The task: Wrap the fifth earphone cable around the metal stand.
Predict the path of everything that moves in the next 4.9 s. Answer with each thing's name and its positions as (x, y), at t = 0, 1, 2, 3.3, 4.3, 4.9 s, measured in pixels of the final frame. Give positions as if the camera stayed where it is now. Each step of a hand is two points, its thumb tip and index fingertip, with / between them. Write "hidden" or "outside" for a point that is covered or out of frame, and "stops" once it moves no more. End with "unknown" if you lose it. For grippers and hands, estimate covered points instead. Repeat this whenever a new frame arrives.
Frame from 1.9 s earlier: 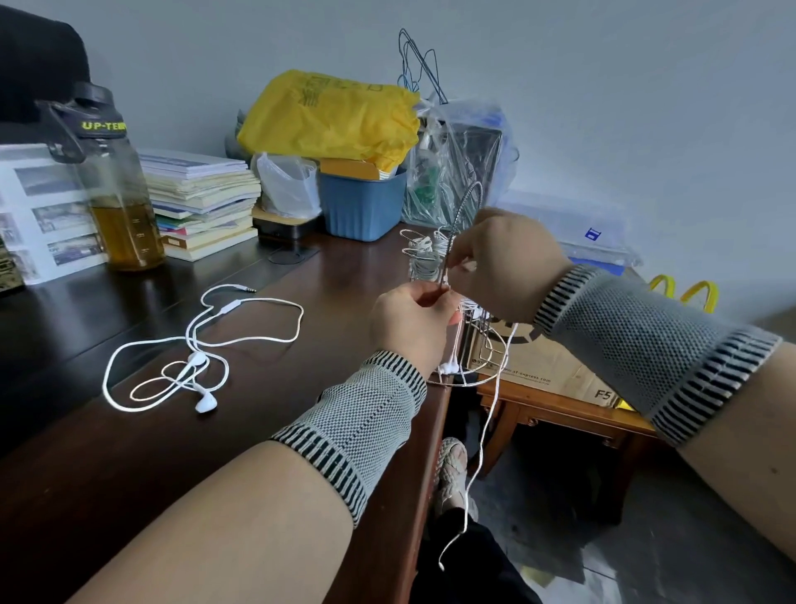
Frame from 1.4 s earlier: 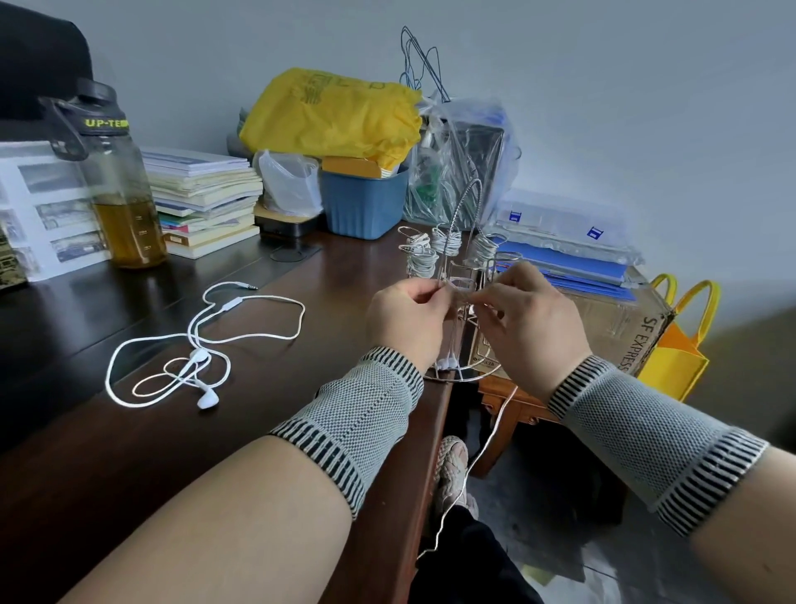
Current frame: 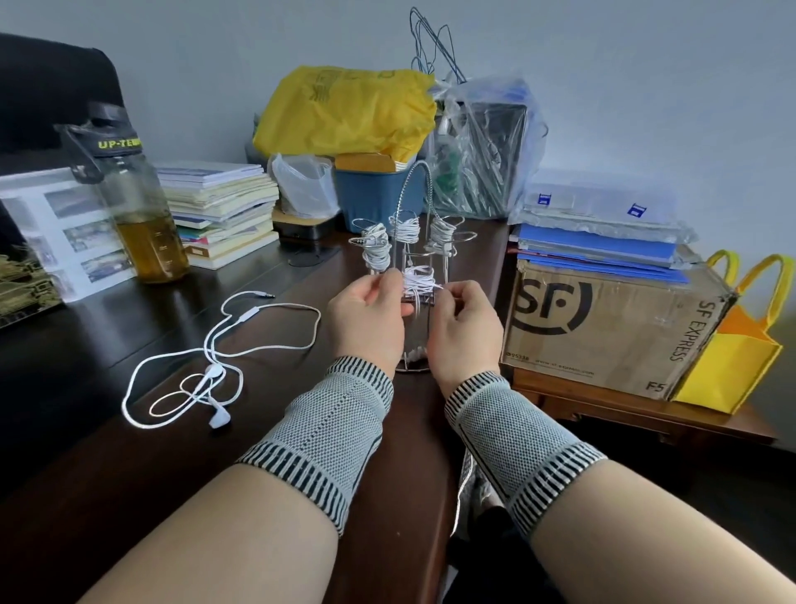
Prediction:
white earphone cable: (419, 281) (404, 282) (416, 279) (415, 275) (411, 284) (404, 304)
left hand: (392, 271)/(406, 287) (405, 314)/(413, 345) (408, 266)/(405, 278) (389, 243)/(379, 283) (401, 311)/(381, 328) (411, 314)/(400, 329)
right hand: (447, 286)/(438, 293) (439, 305)/(416, 302) (435, 274)/(432, 287) (437, 249)/(436, 287) (420, 295)/(417, 274) (391, 309)/(395, 278)

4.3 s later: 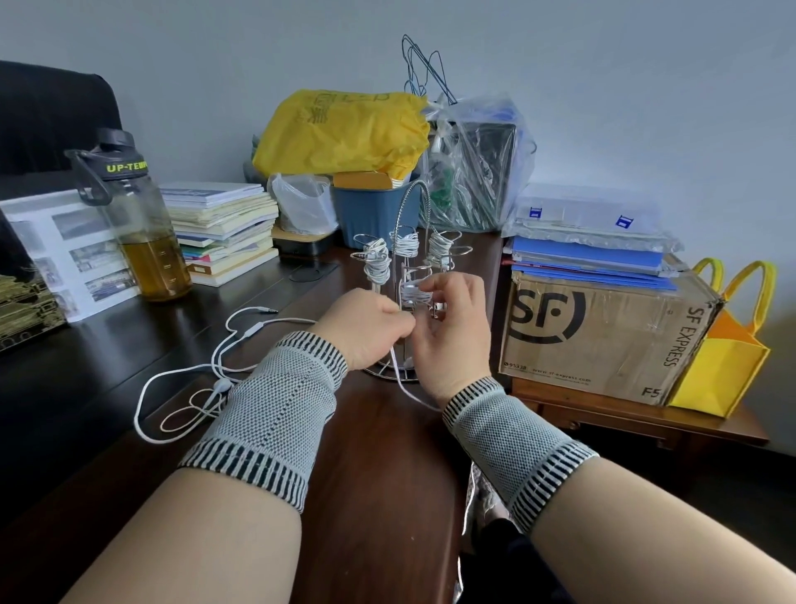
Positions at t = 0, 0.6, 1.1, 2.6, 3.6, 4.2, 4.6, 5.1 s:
white earphone cable: (414, 296) (408, 316) (411, 299) (417, 288) (410, 301) (412, 309) (409, 280) (418, 284)
left hand: (405, 323)/(387, 339) (415, 325)/(406, 339) (396, 331)/(387, 329) (396, 262)/(404, 301) (407, 322)/(402, 339) (407, 316)/(413, 324) (400, 249)/(408, 271) (394, 250)/(380, 294)
right hand: (423, 307)/(420, 287) (396, 321)/(398, 290) (413, 293)/(408, 293) (438, 261)/(428, 290) (420, 313)/(400, 294) (405, 296)/(406, 302) (428, 270)/(416, 290) (442, 263)/(429, 296)

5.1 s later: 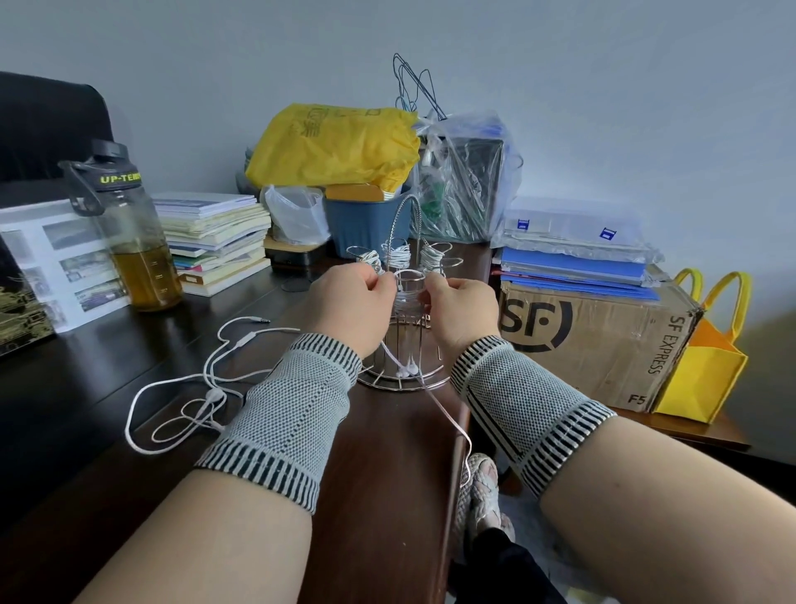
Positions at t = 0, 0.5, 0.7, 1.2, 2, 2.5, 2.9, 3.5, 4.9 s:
white earphone cable: (409, 295) (411, 300) (412, 298) (414, 312) (414, 295) (412, 297) (412, 298) (415, 299) (420, 299)
left hand: (386, 262)/(371, 304) (384, 283)/(373, 315) (392, 295)/(379, 321) (415, 328)/(401, 339) (401, 276)/(401, 291) (388, 269)/(384, 302) (390, 265)/(385, 300) (393, 299)/(380, 326) (402, 268)/(401, 290)
right hand: (432, 275)/(419, 306) (430, 276)/(422, 309) (428, 280)/(430, 301) (415, 327)/(399, 298) (426, 284)/(420, 302) (430, 273)/(420, 299) (436, 272)/(424, 303) (431, 290)/(435, 298) (429, 284)/(427, 303)

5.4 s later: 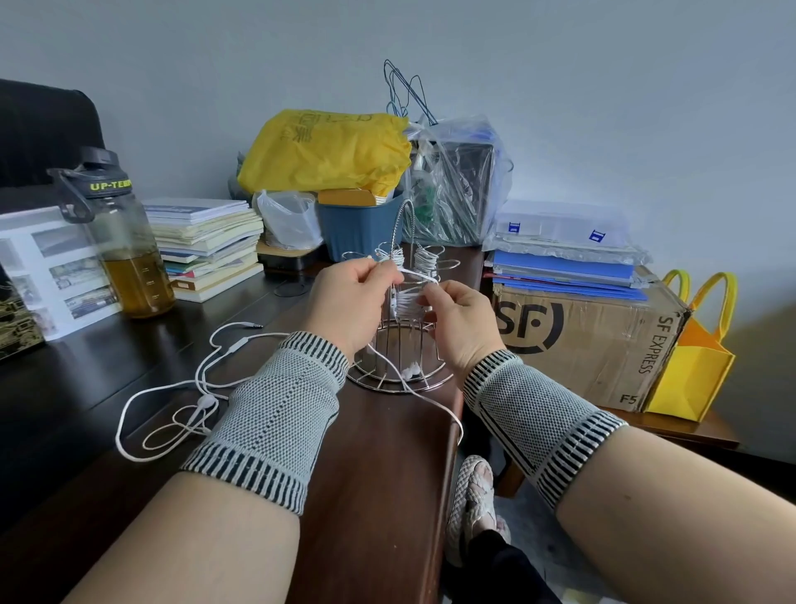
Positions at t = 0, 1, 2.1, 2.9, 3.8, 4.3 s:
white earphone cable: (409, 296) (409, 298) (412, 302) (420, 312) (408, 300) (404, 300)
left hand: (393, 258)/(406, 283) (388, 268)/(400, 310) (385, 288)/(400, 324) (408, 315)/(390, 338) (401, 267)/(398, 297) (378, 266)/(386, 302)
right hand: (425, 282)/(414, 303) (427, 285)/(416, 304) (429, 293)/(421, 318) (400, 321)/(395, 304) (422, 278)/(417, 301) (421, 273)/(417, 300)

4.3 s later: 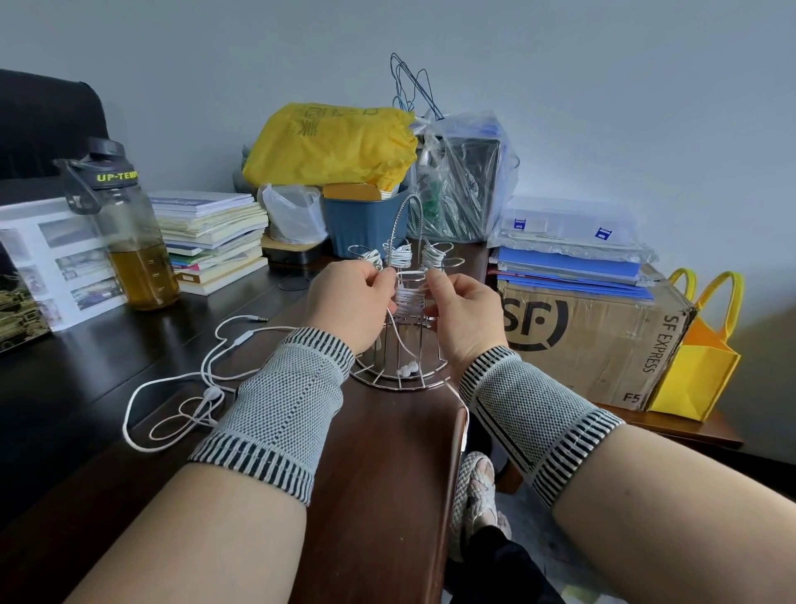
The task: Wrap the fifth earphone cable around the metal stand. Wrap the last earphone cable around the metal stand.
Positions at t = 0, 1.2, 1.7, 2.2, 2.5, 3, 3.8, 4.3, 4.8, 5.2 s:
metal wire stand: (405, 309) (421, 304) stops
left hand: (385, 261)/(393, 297) (408, 314)/(408, 318) (401, 290)/(404, 299) (416, 262)/(417, 275) (403, 253)/(401, 282) (399, 280)/(408, 304) (401, 294)/(414, 315) (394, 303)/(405, 330) (400, 306)/(403, 332) (403, 305)/(405, 332)
right hand: (428, 268)/(424, 295) (413, 312)/(406, 295) (403, 299)/(409, 297) (435, 274)/(433, 298) (444, 263)/(433, 299) (443, 263)/(437, 299) (440, 267)/(436, 305) (438, 293)/(435, 315) (436, 264)/(431, 292) (436, 263)/(435, 298)

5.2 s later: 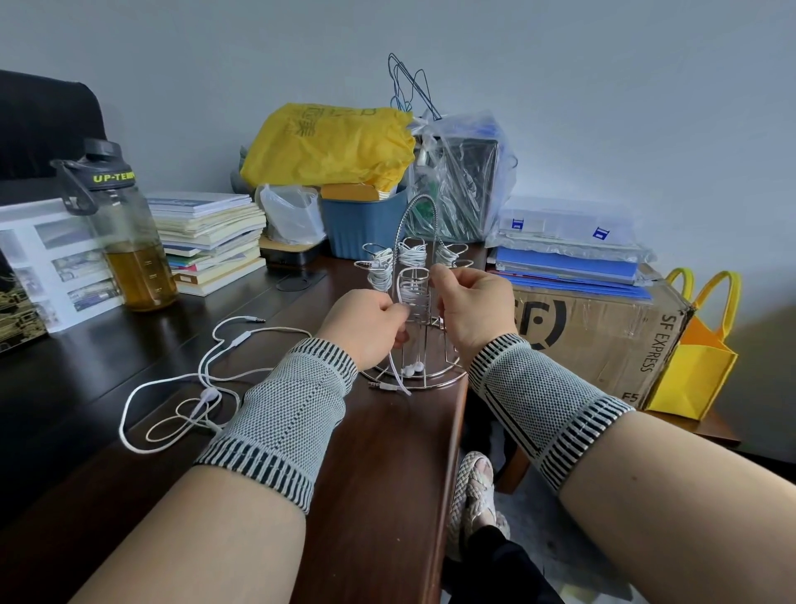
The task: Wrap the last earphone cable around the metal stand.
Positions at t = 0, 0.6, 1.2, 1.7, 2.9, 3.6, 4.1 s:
white earphone cable: (414, 295) (415, 297) (412, 299) (416, 300) (425, 308) (425, 298) (424, 290)
left hand: (401, 305)/(403, 333) (398, 316)/(399, 348) (396, 318)/(396, 347) (425, 354)/(423, 369) (423, 269)/(422, 315) (425, 276)/(421, 292) (408, 305)/(413, 304)
right hand: (434, 263)/(433, 299) (434, 286)/(432, 297) (421, 288)/(427, 299) (400, 317)/(403, 331) (433, 264)/(435, 330) (432, 267)/(443, 305) (473, 303)/(471, 307)

